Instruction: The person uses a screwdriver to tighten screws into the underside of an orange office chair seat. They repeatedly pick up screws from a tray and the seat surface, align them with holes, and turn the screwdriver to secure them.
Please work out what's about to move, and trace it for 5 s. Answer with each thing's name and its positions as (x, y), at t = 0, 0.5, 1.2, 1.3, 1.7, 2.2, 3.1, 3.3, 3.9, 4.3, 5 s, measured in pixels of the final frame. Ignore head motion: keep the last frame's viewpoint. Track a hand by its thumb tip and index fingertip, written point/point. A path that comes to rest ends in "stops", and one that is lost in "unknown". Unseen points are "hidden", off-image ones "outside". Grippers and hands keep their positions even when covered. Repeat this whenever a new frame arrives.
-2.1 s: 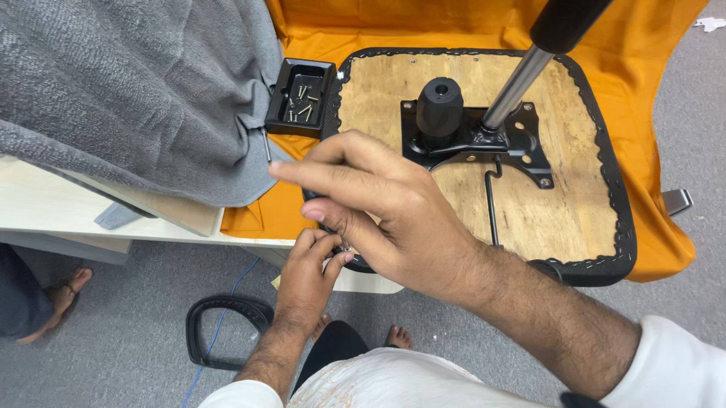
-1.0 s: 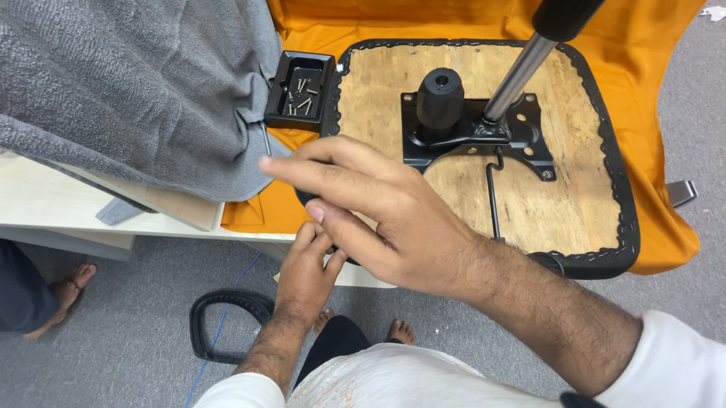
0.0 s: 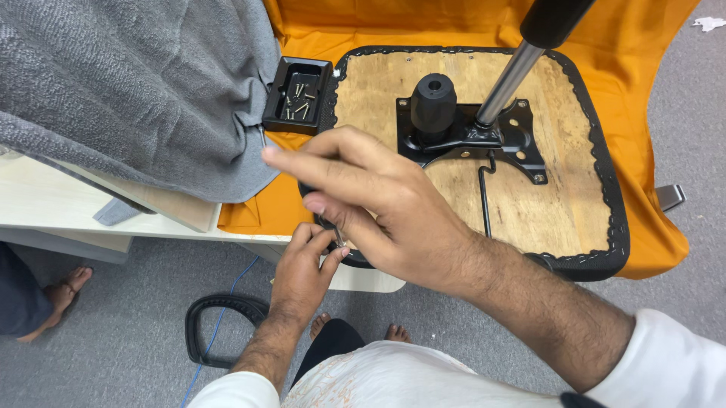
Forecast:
black-handled screwdriver: (313, 195) (314, 200) (329, 201) (320, 194) (324, 209) (328, 210) (317, 199) (325, 211) (335, 205) (341, 202) (328, 208)
left hand: (345, 254)/(338, 239) (347, 254)/(339, 241) (348, 254)/(339, 242) (347, 254)/(339, 242) (343, 251)/(330, 242) (340, 254)/(331, 238) (343, 252)/(338, 236) (344, 252)/(336, 241) (346, 234)/(339, 220) (354, 255)/(348, 236) (356, 256)/(353, 245)
right hand: (317, 201)/(278, 161) (311, 215)/(275, 172) (307, 214)/(281, 176) (319, 206)/(278, 155) (309, 236)/(287, 186) (312, 230)/(287, 186) (322, 209)/(281, 168) (315, 227)/(287, 188) (330, 227)/(300, 182) (324, 215)/(307, 189) (322, 195)/(310, 163)

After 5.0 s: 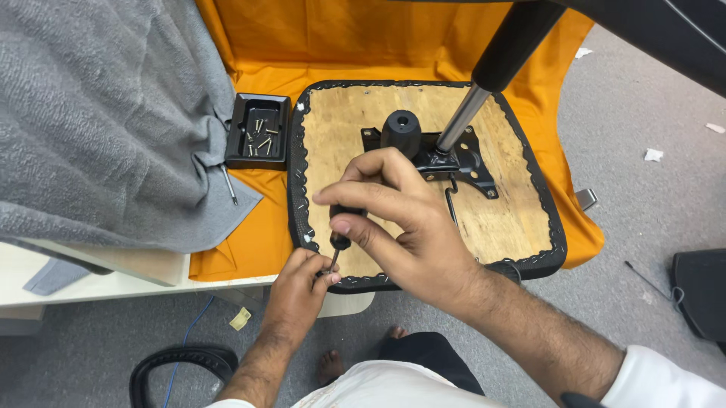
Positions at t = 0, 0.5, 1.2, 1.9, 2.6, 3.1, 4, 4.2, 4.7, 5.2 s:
black-handled screwdriver: (341, 236) (334, 230) (334, 232) (333, 226) (337, 232) (335, 232) (336, 216) stops
left hand: (339, 276)/(333, 266) (339, 281)/(332, 270) (344, 286)/(335, 262) (339, 287)/(328, 265) (348, 287)/(339, 274) (349, 290)/(342, 275) (352, 286)/(343, 274) (355, 286)/(347, 272) (353, 283)/(345, 265) (352, 280)/(345, 267)
right hand: (333, 224)/(318, 195) (321, 253)/(304, 210) (322, 245)/(291, 212) (329, 248)/(296, 199) (337, 224)/(297, 180) (325, 230)/(295, 192) (330, 232)/(301, 194) (341, 225)/(304, 166) (347, 225)/(304, 170) (334, 219)/(301, 181)

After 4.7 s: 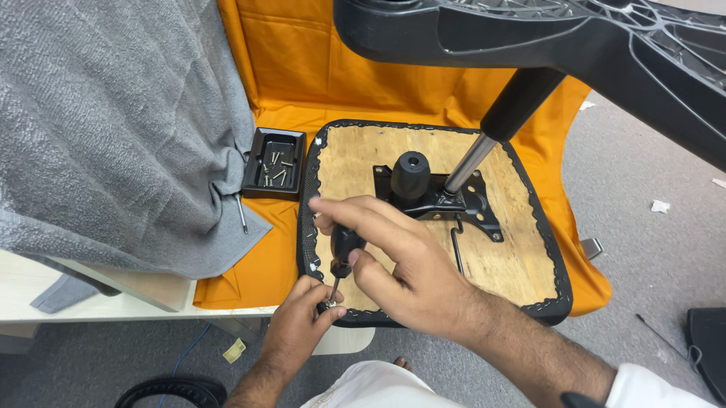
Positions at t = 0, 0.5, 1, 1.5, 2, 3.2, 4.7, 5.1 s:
black-handled screwdriver: (343, 253) (341, 252) (338, 249) (341, 248) (334, 248) (341, 240) (327, 252) (325, 255)
left hand: (346, 313)/(340, 294) (345, 311)/(339, 297) (345, 315)/(337, 298) (345, 313)/(336, 301) (343, 316)/(337, 303) (346, 318)/(332, 310) stops
right hand: (353, 259)/(318, 203) (342, 252)/(315, 214) (333, 261)/(309, 223) (335, 261)/(317, 234) (335, 262)/(313, 225) (330, 251)/(320, 204) (326, 266)/(309, 226) (342, 267)/(313, 221)

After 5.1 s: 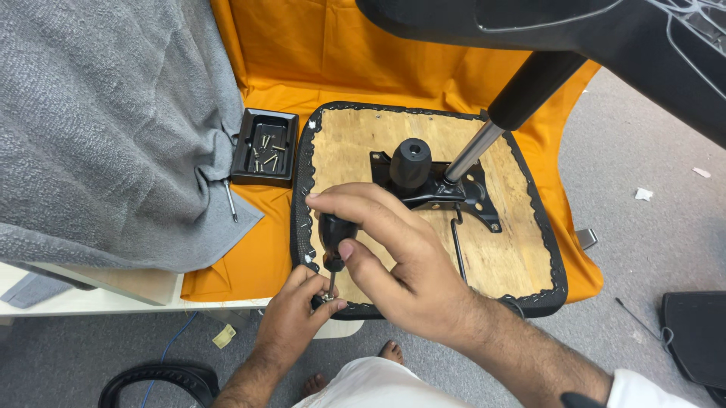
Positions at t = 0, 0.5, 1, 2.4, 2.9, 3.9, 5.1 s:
black-handled screwdriver: (335, 245) (335, 241) (343, 247) (343, 244) (349, 239) (340, 246) (334, 249)
left hand: (346, 307)/(333, 296) (346, 307)/(334, 292) (346, 305)/(333, 291) (345, 306)/(335, 294) (334, 305)/(335, 294) (334, 306)/(329, 282) (326, 303)/(319, 292)
right hand: (352, 257)/(322, 209) (331, 255)/(314, 210) (330, 263)/(321, 227) (355, 245)/(324, 199) (333, 252)/(319, 202) (333, 267)/(317, 225) (339, 263)/(310, 209)

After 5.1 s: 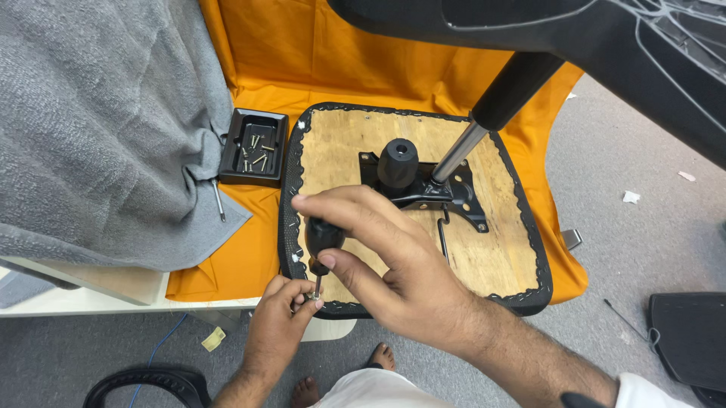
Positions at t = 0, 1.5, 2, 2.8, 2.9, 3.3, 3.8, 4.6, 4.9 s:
black-handled screwdriver: (322, 246) (333, 249) (331, 244) (323, 260) (321, 249) (320, 263) (328, 252) stops
right hand: (327, 260)/(298, 207) (325, 276)/(307, 218) (321, 260)/(298, 216) (310, 284)/(297, 238) (322, 262)/(298, 214) (311, 287)/(288, 237) (315, 271)/(296, 231) (315, 280)/(296, 225) (315, 272)/(298, 228)

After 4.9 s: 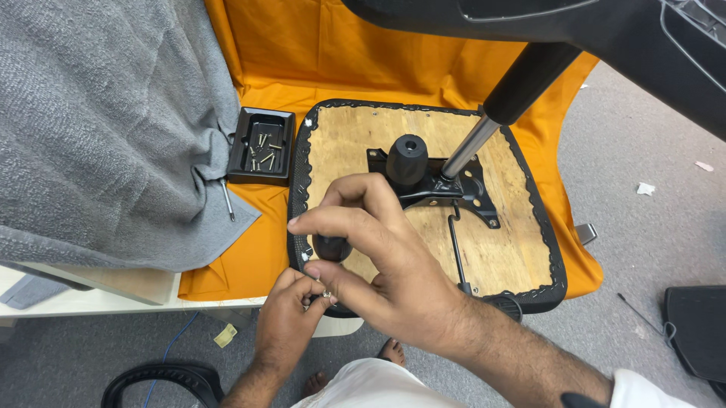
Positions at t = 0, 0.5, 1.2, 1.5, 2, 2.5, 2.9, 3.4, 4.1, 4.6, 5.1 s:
left hand: (334, 301)/(323, 295) (339, 303)/(327, 278) (329, 298)/(317, 293) (330, 300)/(328, 288) (335, 298)/(319, 295) (334, 304)/(332, 288) (336, 300)/(319, 299) (338, 304)/(317, 296) (331, 300)/(313, 293) (327, 293)/(320, 288) (328, 297)/(314, 286)
right hand: (319, 268)/(301, 222) (319, 266)/(302, 214) (310, 277)/(294, 226) (313, 259)/(293, 212) (308, 273)/(288, 226) (310, 260)/(286, 227) (329, 251)/(304, 205) (305, 259)/(279, 209) (304, 285)/(293, 219) (309, 292)/(288, 236) (300, 274)/(277, 214)

